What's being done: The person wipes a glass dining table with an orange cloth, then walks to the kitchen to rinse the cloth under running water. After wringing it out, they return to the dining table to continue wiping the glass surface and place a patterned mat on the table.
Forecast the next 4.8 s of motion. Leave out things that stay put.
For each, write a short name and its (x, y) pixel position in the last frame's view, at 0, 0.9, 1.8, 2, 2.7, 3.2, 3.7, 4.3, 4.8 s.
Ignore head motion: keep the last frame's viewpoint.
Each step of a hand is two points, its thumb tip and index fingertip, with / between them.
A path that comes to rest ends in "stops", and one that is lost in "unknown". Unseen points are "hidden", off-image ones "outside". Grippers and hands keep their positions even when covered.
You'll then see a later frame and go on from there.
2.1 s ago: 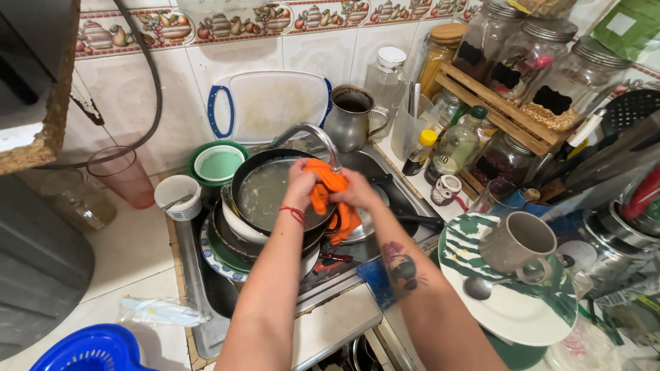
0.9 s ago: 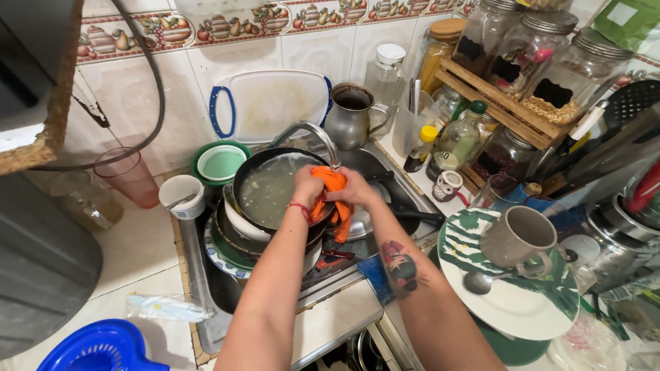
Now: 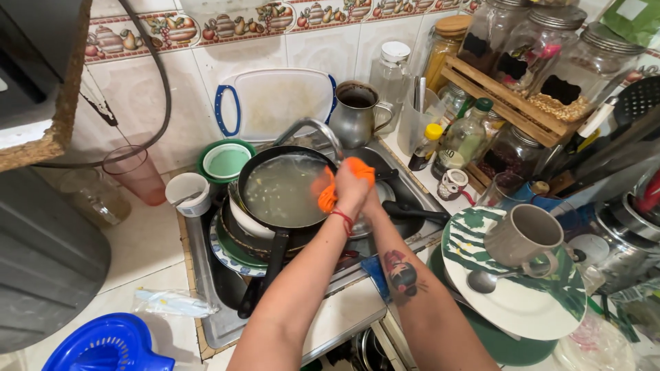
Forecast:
orange cloth: (340, 181) (378, 169) (325, 171) (335, 176) (345, 181) (336, 169) (323, 177) (302, 171) (314, 173)
left hand: (358, 175)/(352, 165) (371, 175)/(366, 164) (310, 161)/(304, 157) (319, 170)/(313, 158) (341, 181)/(340, 175) (330, 164)/(338, 158) (307, 162)/(323, 143) (294, 176)/(289, 161) (293, 159)/(303, 137)
right hand: (345, 184)/(345, 172) (396, 170)/(395, 160) (336, 201)/(339, 178) (348, 184)/(350, 171) (337, 207)/(346, 160) (324, 190)/(338, 152) (314, 182)/(305, 172) (302, 196)/(297, 136) (303, 174)/(295, 160)

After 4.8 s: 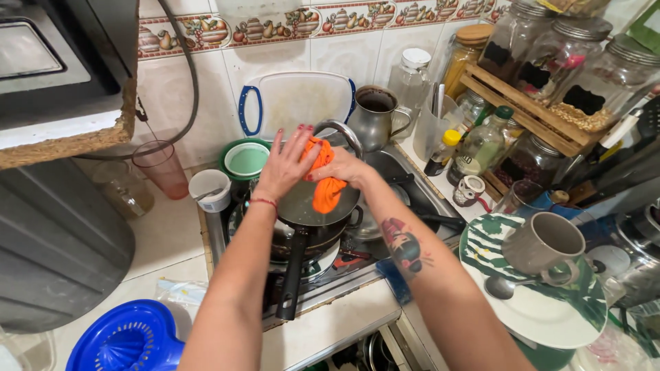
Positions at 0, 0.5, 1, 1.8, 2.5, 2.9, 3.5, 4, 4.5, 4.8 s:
orange cloth: (324, 175) (316, 160) (323, 154) (361, 159) (383, 188) (351, 175) (343, 179) (337, 195) (334, 198) (338, 200)
left hand: (303, 159)/(316, 137) (307, 163)/(304, 160) (304, 150)/(314, 119) (350, 179)/(355, 140) (381, 198)/(370, 170) (353, 177)/(340, 173) (334, 170)/(320, 172) (328, 192)/(317, 197) (321, 200)/(314, 188) (322, 201)/(314, 187)
right hand: (312, 176)/(305, 161) (315, 167)/(321, 152) (314, 161)/(313, 146) (365, 178)/(364, 137) (370, 203)/(389, 183) (357, 193)/(361, 163) (344, 199)/(349, 168) (347, 215)/(340, 184) stops

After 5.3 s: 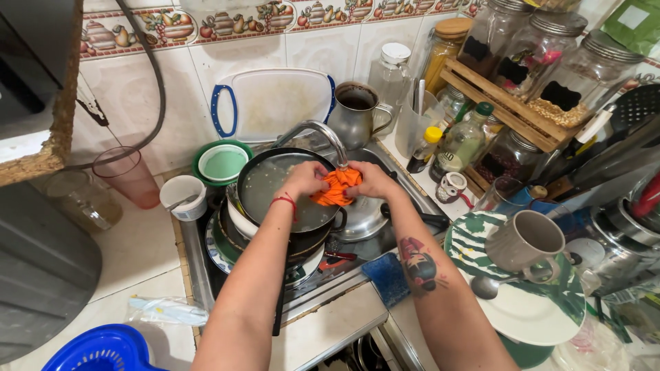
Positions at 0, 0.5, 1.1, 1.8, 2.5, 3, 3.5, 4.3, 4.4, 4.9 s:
orange cloth: (338, 187) (345, 188) (355, 173) (358, 134) (349, 150) (402, 151) (455, 154) (440, 133) (432, 139) (426, 131)
left hand: (327, 187)/(324, 173) (338, 174)/(338, 171) (353, 154)/(353, 150) (351, 127)/(352, 120) (343, 146)/(343, 137) (378, 163)/(379, 149) (430, 146)/(453, 118) (428, 112)/(455, 95) (433, 116)/(450, 106) (418, 127)/(419, 118)
right hand: (346, 196)/(341, 172) (350, 190)/(345, 174) (366, 130)/(357, 127) (303, 105)/(300, 103) (357, 133)/(332, 122) (410, 159)/(416, 138) (464, 155)/(465, 150) (433, 136)/(428, 128) (422, 144)/(420, 137) (415, 141)/(434, 114)

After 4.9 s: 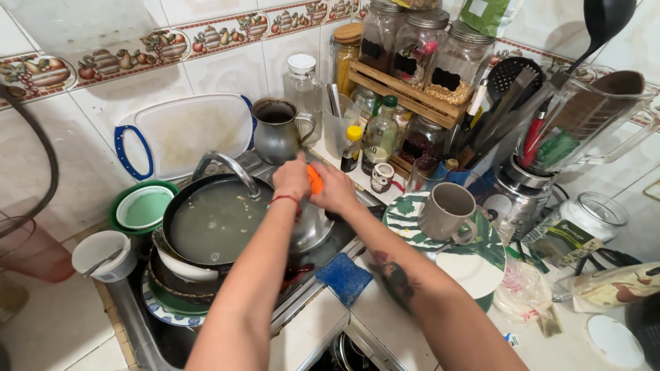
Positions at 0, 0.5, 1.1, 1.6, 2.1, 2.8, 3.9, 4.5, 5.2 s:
orange cloth: (313, 179) (337, 186) (333, 174) (341, 197) (332, 184) (358, 179) (506, 286) outside hidden
left hand: (304, 177)/(301, 168) (324, 172)/(327, 166) (324, 181)/(317, 141) (330, 175)/(331, 172) (323, 177)/(323, 176) (364, 204)/(363, 191) (504, 292)/(512, 277) outside unknown
right hand: (309, 196)/(313, 164) (329, 197)/(327, 188) (332, 187)/(336, 163) (329, 201)/(326, 186) (331, 192)/(334, 169) (377, 167)/(369, 162) (538, 282)/(536, 271) unknown

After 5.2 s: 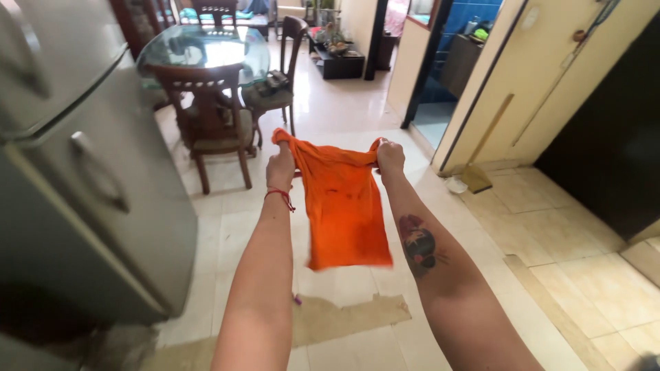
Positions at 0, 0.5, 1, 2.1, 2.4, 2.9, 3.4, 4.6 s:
orange cloth: (340, 204) (339, 146) (333, 141) (297, 78) (283, 64) (239, 51) (236, 94) (189, 116)
left hand: (282, 137)/(291, 155) (302, 105)/(319, 111) (307, 115)/(303, 100) (257, 46)/(256, 42) (246, 46)/(235, 36) (197, 42)/(191, 43) (208, 95)/(201, 98) (189, 112)/(166, 118)
right hand: (384, 141)/(373, 148) (380, 93)/(376, 90) (354, 109)/(351, 97) (334, 46)/(328, 42) (316, 23)/(312, 22) (263, 14)/(259, 12) (242, 63)/(239, 61) (196, 116)/(181, 107)

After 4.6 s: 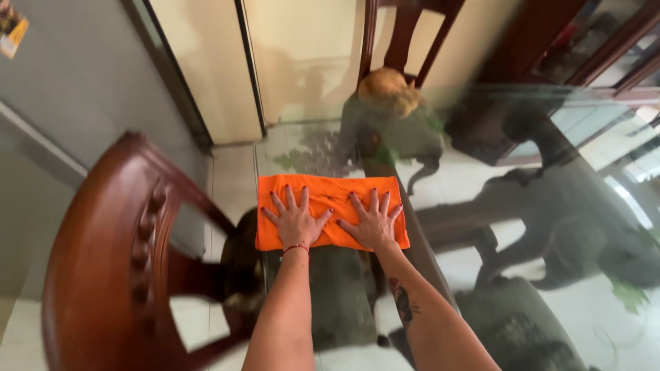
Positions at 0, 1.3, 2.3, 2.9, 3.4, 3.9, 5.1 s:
orange cloth: (331, 211) (381, 121) (366, 224) (362, 301) (391, 354) (330, 330) (335, 206)
left hand: (331, 210)/(303, 185) (382, 127)/(361, 105) (363, 229)/(338, 198) (361, 307)/(325, 271) (392, 369)/(353, 335) (322, 326)/(287, 308) (335, 207)/(306, 181)
right hand: (339, 221)/(355, 191) (388, 127)/(400, 107) (373, 235)/(394, 205) (373, 318)/(391, 276) outside/(417, 329) (337, 346)/(345, 307) (346, 216)/(352, 187)

